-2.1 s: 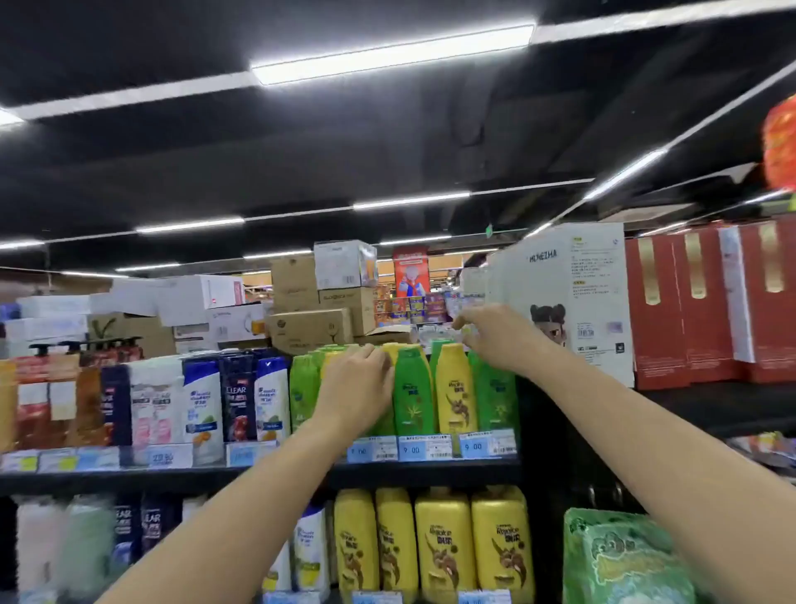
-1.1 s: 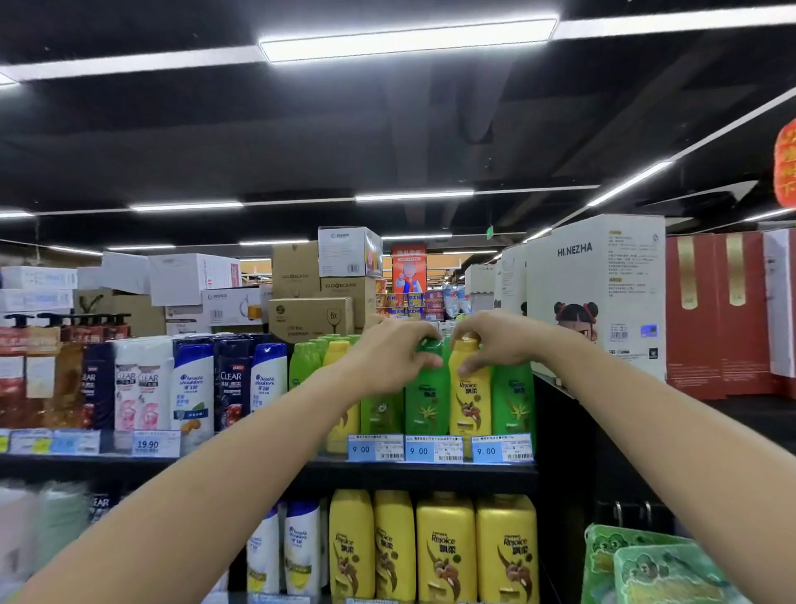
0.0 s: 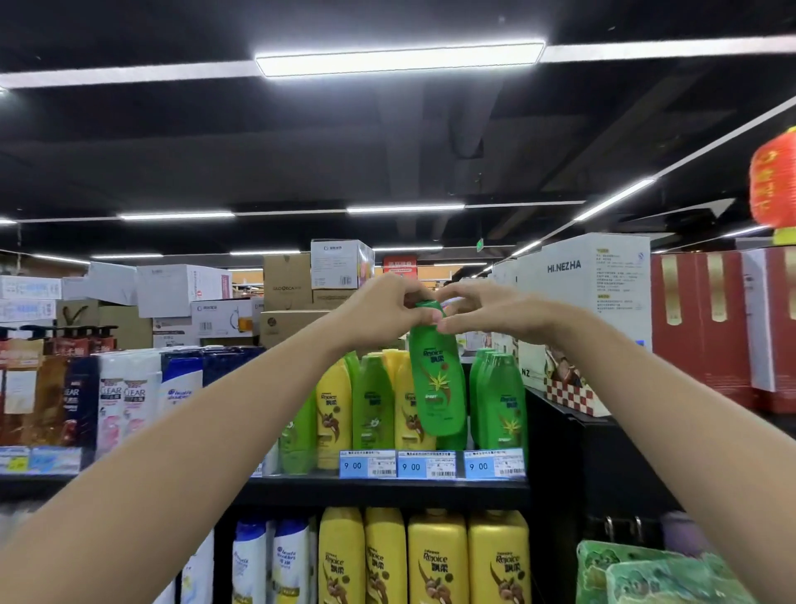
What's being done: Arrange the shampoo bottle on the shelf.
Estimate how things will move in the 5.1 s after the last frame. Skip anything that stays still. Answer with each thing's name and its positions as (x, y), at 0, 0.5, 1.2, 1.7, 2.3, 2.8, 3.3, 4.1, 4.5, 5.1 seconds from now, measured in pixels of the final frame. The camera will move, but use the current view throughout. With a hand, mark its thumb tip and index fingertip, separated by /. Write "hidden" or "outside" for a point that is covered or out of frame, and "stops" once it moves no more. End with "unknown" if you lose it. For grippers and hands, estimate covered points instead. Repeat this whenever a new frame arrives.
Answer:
dark green shampoo bottle: (438, 371) (463, 389) (458, 404) (455, 415) stops
light green shampoo bottle: (373, 406) (373, 406) (373, 406) (354, 403) (359, 408) (337, 399) (327, 408) (332, 415) stops
yellow Rejoice shampoo bottle: (333, 413) (333, 413) (333, 413) (327, 410) (326, 410) (306, 315) (281, 300) (366, 384) (371, 406) (371, 406)
left hand: (442, 313)/(440, 302) (424, 358)/(424, 340) (387, 339)/(393, 337) (329, 359)/(338, 348) (344, 382)/(350, 357) (314, 291)/(309, 263) (285, 275)/(279, 245) (380, 341)/(381, 323) (385, 368)/(386, 352) (336, 373)/(348, 351)
right hand: (435, 328)/(426, 306) (454, 360)/(461, 343) (440, 367)/(450, 350) (361, 368)/(369, 347) (363, 379)/(370, 357) (340, 362)/(352, 337) (333, 371)/(343, 346) (407, 352)/(405, 348) (401, 359)/(399, 353) (363, 366)/(368, 351)

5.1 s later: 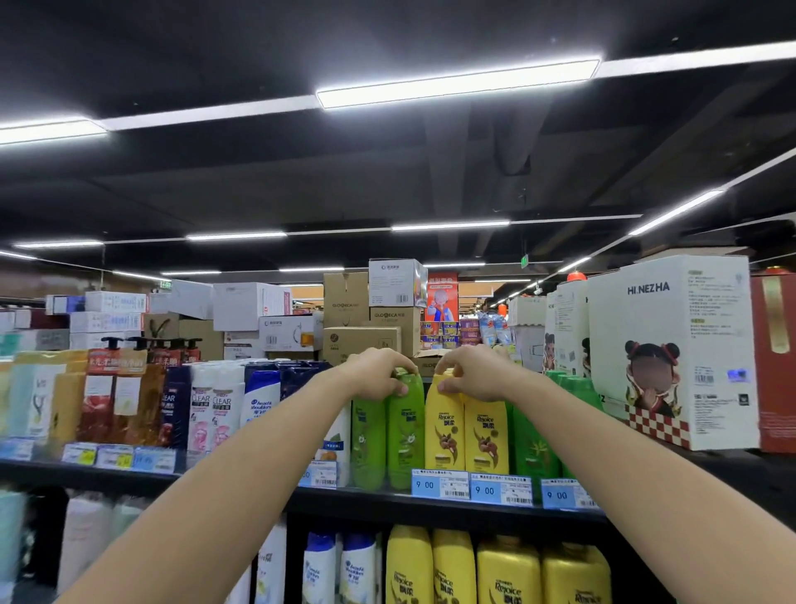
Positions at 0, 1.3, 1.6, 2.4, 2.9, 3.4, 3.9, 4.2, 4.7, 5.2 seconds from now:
light green shampoo bottle: (407, 430) (406, 430) (407, 429) (407, 452) stops
yellow Rejoice shampoo bottle: (445, 426) (430, 409) stops
white and blue Head & Shoulders bottle: (261, 399) (261, 399) (261, 399) (261, 399) (261, 399) (233, 419) (206, 376) (173, 365) (206, 371) (256, 404)
dark blue Clear shampoo bottle: (298, 381) (298, 381) (298, 381) (298, 381) (298, 381) (241, 409) (248, 410) (239, 409) (244, 423) (244, 423)
left hand: (406, 391)/(416, 369) (376, 388)/(378, 369) (379, 388)/(380, 366) (269, 368)/(265, 369) (251, 350)/(263, 348) (267, 388)/(273, 366) (245, 351)/(252, 327) (213, 331)/(223, 308) (248, 337)/(260, 314) (297, 373)/(306, 354)
right hand: (434, 385)/(436, 370) (397, 382)/(396, 371) (396, 383)/(396, 372) (318, 378)/(325, 365) (304, 375)/(317, 370) (287, 384)/(304, 363) (273, 376)/(288, 363) (248, 378)/(268, 363) (286, 365)/(297, 360) (328, 393)/(339, 379)

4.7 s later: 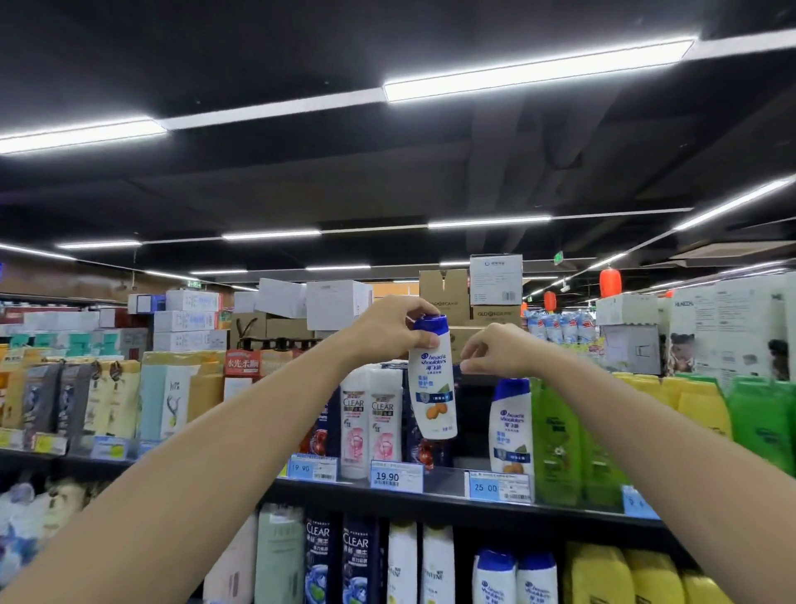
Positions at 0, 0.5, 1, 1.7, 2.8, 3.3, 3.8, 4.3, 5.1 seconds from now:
white and blue Head & Shoulders bottle: (433, 377) (463, 414) (461, 431) (459, 424) stops
dark blue Clear shampoo bottle: (423, 448) (423, 448) (423, 448) (423, 448) (423, 448) (423, 448) (423, 448) (423, 448) (421, 420)
white and pink Clear shampoo bottle: (386, 421) (386, 421) (386, 421) (386, 421) (365, 399) (307, 388) (319, 416) (314, 411) (314, 411)
dark blue Clear shampoo bottle: (325, 431) (325, 431) (325, 431) (325, 431) (310, 409) (244, 384) (258, 400) (334, 389) (390, 418)
left hand: (436, 339)/(437, 314) (475, 378)/(473, 357) (472, 390)/(472, 371) (365, 334)/(355, 354) (323, 380)/(331, 357) (256, 347)/(267, 329) (268, 358)/(276, 339) (340, 347)/(347, 326) (404, 383)/(408, 362)
right hand: (459, 369)/(462, 363) (507, 400)/(508, 384) (503, 394)/(496, 378) (387, 359)/(394, 360) (363, 363)/(366, 351) (302, 351)/(311, 339) (310, 378)/(325, 373) (362, 357)/(368, 361) (410, 389)/(423, 371)

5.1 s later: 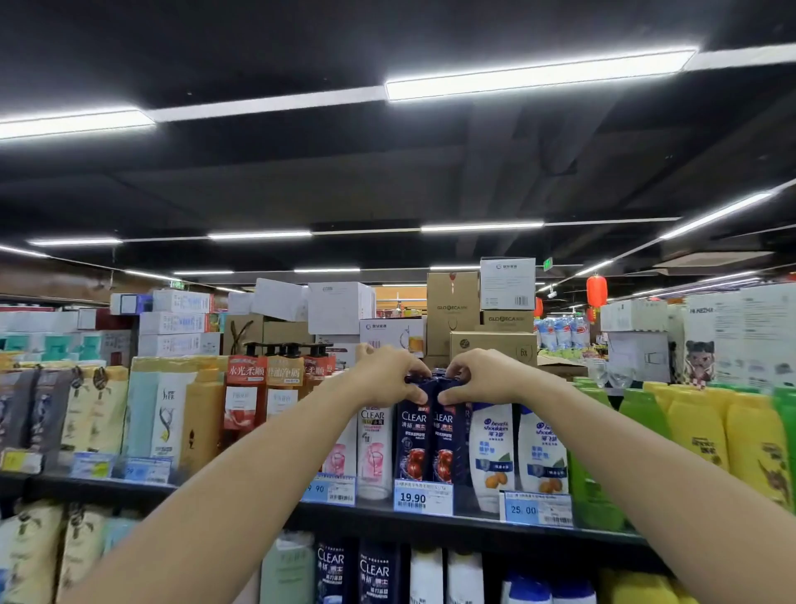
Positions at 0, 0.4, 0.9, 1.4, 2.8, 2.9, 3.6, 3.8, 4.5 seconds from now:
dark blue Clear shampoo bottle: (450, 433) (449, 435) (450, 437) (446, 412) stops
dark blue Clear shampoo bottle: (414, 431) (412, 432) (411, 434) (408, 406) stops
red pump shampoo bottle: (244, 399) (244, 399) (244, 399) (244, 399) (244, 399) (244, 399) (242, 410) (236, 411) (167, 390)
amber pump shampoo bottle: (284, 391) (284, 391) (284, 391) (284, 391) (284, 391) (284, 391) (231, 408) (239, 410) (209, 406)
left hand: (430, 393)/(431, 370) (419, 388)/(424, 370) (413, 391)/(416, 367) (431, 404)/(430, 380) (224, 362)/(235, 342) (231, 351)/(242, 330) (254, 348)/(267, 343) (250, 341)/(264, 335) (191, 304)/(206, 301)
right hand: (437, 399)/(447, 379) (446, 397)/(444, 377) (439, 382)/(443, 364) (470, 383)/(465, 375) (277, 343)/(287, 334) (276, 337)/(292, 328) (279, 345)/(290, 345) (281, 343)/(291, 347) (245, 336)/(252, 344)

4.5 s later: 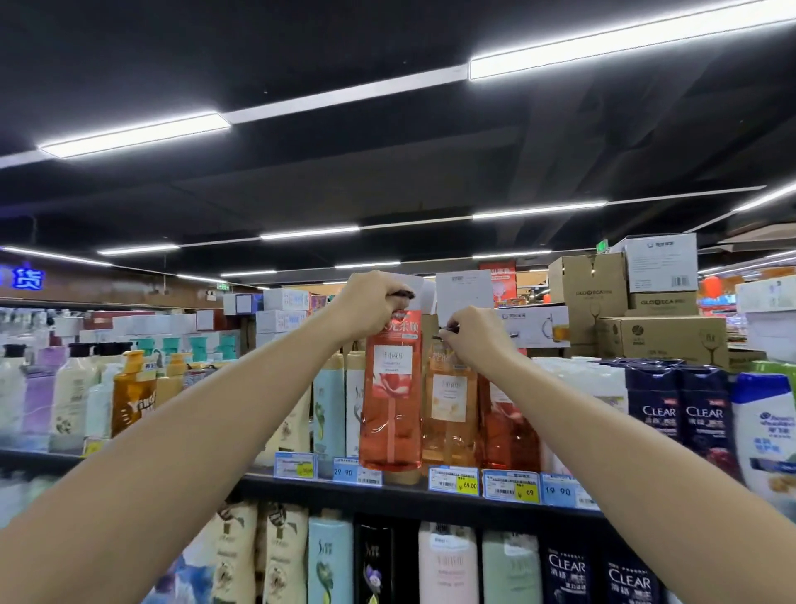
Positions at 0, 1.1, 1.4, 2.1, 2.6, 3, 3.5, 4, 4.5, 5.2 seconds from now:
red pump shampoo bottle: (392, 389) (503, 397) (504, 402) (506, 412) (498, 420) stops
light blue Silk shampoo bottle: (328, 408) (328, 408) (328, 408) (328, 408) (328, 408) (328, 408) (328, 408) (328, 408) (324, 415) (290, 376)
gold pump shampoo bottle: (400, 435) (400, 435) (400, 435) (400, 435) (400, 435) (400, 435) (400, 435) (400, 435) (395, 426) (357, 389)
left hand: (409, 297)/(413, 293) (515, 300)/(522, 290) (513, 316)/(521, 305) (508, 333)/(512, 323) (458, 326)/(456, 330) (356, 332)/(353, 334) (352, 354)/(362, 351) (344, 350)/(358, 348) (331, 372)/(345, 359) (293, 326)/(298, 320)
right hand: (444, 329)/(449, 338) (501, 376)/(498, 357) (499, 386)/(498, 363) (506, 387)/(522, 379) (492, 314)/(501, 322) (389, 330)/(393, 331) (385, 350)/(389, 362) (378, 353)/(384, 352) (384, 356)/(391, 354) (353, 305)/(360, 307)

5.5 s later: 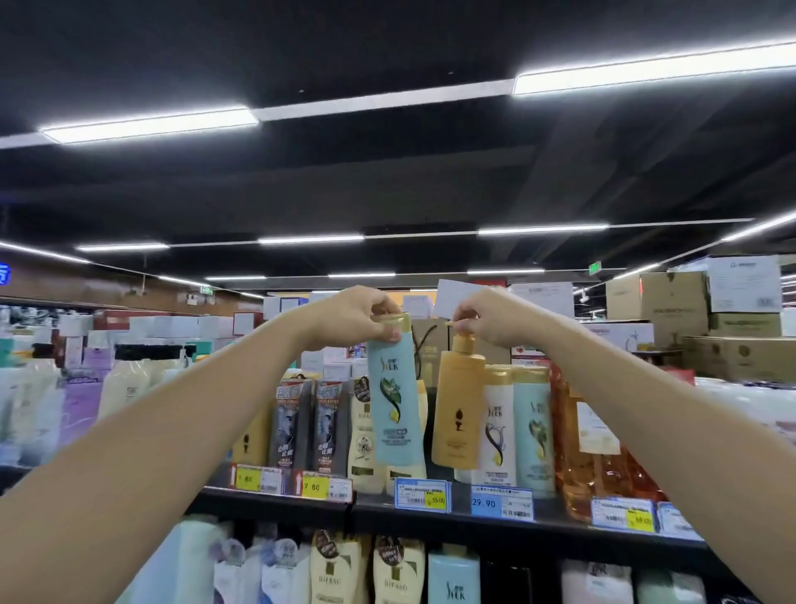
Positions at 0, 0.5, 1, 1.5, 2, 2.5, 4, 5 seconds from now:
light blue Silk shampoo bottle: (394, 390) (396, 406) (488, 402) (536, 410) (543, 441) (540, 439) (541, 454) (541, 454)
gold pump shampoo bottle: (459, 408) (450, 443) stops
left hand: (403, 332)/(403, 320) (402, 346)/(404, 334) (497, 344)/(492, 324) (506, 332)/(504, 339) (499, 387)/(498, 363) (497, 388)/(494, 365) (348, 366)/(355, 358) (382, 381)/(386, 357)
right hand: (454, 324)/(454, 326) (437, 368)/(439, 369) (495, 357)/(486, 340) (524, 380)/(530, 356) (532, 407)/(557, 381) (528, 389)/(524, 359) (431, 379)/(439, 367) (430, 387)/(430, 358)

